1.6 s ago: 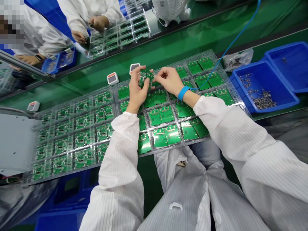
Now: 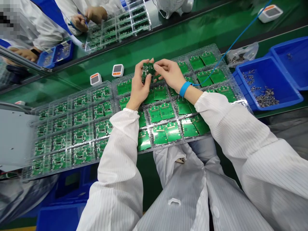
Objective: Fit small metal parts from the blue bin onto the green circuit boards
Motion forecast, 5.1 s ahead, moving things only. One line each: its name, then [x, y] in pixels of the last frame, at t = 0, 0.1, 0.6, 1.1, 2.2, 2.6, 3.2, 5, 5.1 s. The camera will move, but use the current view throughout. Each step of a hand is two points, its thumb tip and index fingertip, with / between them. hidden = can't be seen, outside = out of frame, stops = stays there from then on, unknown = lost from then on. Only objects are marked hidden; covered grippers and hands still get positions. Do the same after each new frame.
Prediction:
green circuit board: [148, 71] [148, 71] [123, 94] [123, 144] hidden hidden hidden hidden hidden
green circuit board: [143, 140] [143, 140] [143, 140] [143, 140] [144, 140] [141, 141] [139, 138] [138, 142] [137, 142]
left hand: [152, 76]/[150, 61] [151, 76]/[150, 62] [135, 95]/[125, 88] [125, 143]/[124, 134] [147, 143]/[141, 143] [142, 145]/[137, 141] [144, 140]/[135, 138] [141, 142]/[135, 136] [140, 141]/[133, 135]
right hand: [151, 65]/[153, 68] [152, 66]/[154, 69] [144, 73]/[149, 77] [144, 83]/[148, 81] [150, 80]/[151, 80] [263, 46]/[258, 46] [249, 85]/[244, 85] [246, 81]/[243, 80] [244, 82]/[242, 82]

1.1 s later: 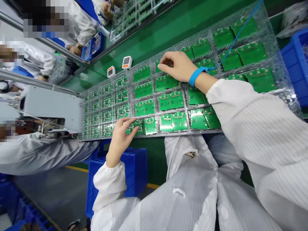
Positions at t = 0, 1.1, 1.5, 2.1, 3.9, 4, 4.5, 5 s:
green circuit board: [151, 125] [152, 126] [149, 126] [147, 123] [143, 126] [142, 126] [127, 119] [156, 58]
small metal part: hidden hidden hidden hidden hidden hidden outside [176, 51]
left hand: [137, 126]/[136, 119] [154, 129]/[150, 128] [150, 130]/[146, 126] [151, 126]/[144, 123] [148, 127]/[141, 120] [146, 125]/[140, 119] [130, 117]/[130, 110] [150, 47]/[157, 52]
right hand: [156, 69]/[161, 67] [164, 65]/[165, 65] outside outside/[306, 64] outside/[307, 57] [307, 60]/[305, 60] outside [174, 52]/[178, 51]

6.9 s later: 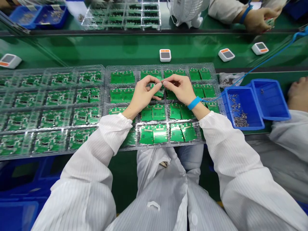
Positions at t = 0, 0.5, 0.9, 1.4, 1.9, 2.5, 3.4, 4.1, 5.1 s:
green circuit board: [156, 88] [158, 91] [158, 91] [159, 92] [157, 90] [156, 90] [159, 80] [161, 84] [161, 88]
left hand: [165, 84]/[160, 84] [165, 84]/[161, 86] [164, 85]/[161, 86] [164, 84]/[162, 86] [164, 84]/[160, 86] [164, 85]/[161, 87] [161, 91]/[158, 76] [164, 92]/[166, 78] [163, 94]/[168, 81]
right hand: [161, 83]/[161, 84] [160, 86]/[160, 85] [161, 86]/[161, 85] [161, 87]/[160, 85] [161, 87]/[163, 84] [160, 87]/[163, 85] [166, 79]/[168, 83] [166, 80]/[168, 83] [163, 82]/[168, 85]

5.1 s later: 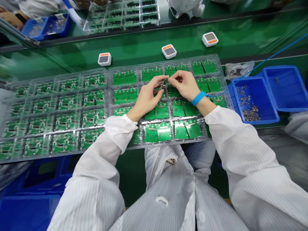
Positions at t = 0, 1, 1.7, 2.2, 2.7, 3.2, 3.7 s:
green circuit board: [162, 85] [160, 81] [158, 79] [159, 82] [158, 85] stops
left hand: [165, 91]/[169, 78] [163, 88]/[162, 73] [160, 84]/[161, 72] [163, 86]/[164, 73] [165, 88]/[162, 77] [166, 89]/[164, 79] [166, 87]/[163, 81]
right hand: [164, 79]/[170, 82] [166, 78]/[168, 76] [170, 71]/[167, 74] [166, 76]/[165, 76] [162, 81]/[165, 78] [164, 84]/[168, 81] [159, 80]/[166, 80]

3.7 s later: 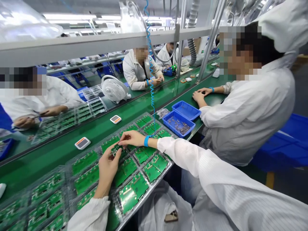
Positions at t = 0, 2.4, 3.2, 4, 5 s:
right hand: [114, 147]/[120, 143] [147, 120]/[149, 124] [115, 147]/[121, 145] [115, 149]/[119, 148] [119, 148]/[120, 147]

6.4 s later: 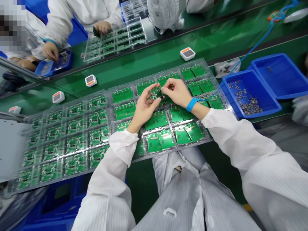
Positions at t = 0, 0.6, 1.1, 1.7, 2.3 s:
green circuit board: [157, 94] [158, 94] [148, 90] [135, 147] [136, 148]
left hand: [162, 100]/[158, 84] [161, 101]/[159, 85] [151, 94]/[147, 81] [134, 147]/[132, 137] [131, 158]/[136, 150]
right hand: [161, 89]/[165, 91] [160, 90]/[164, 92] [155, 90]/[159, 88] [155, 92]/[157, 91] [153, 94]/[157, 94]

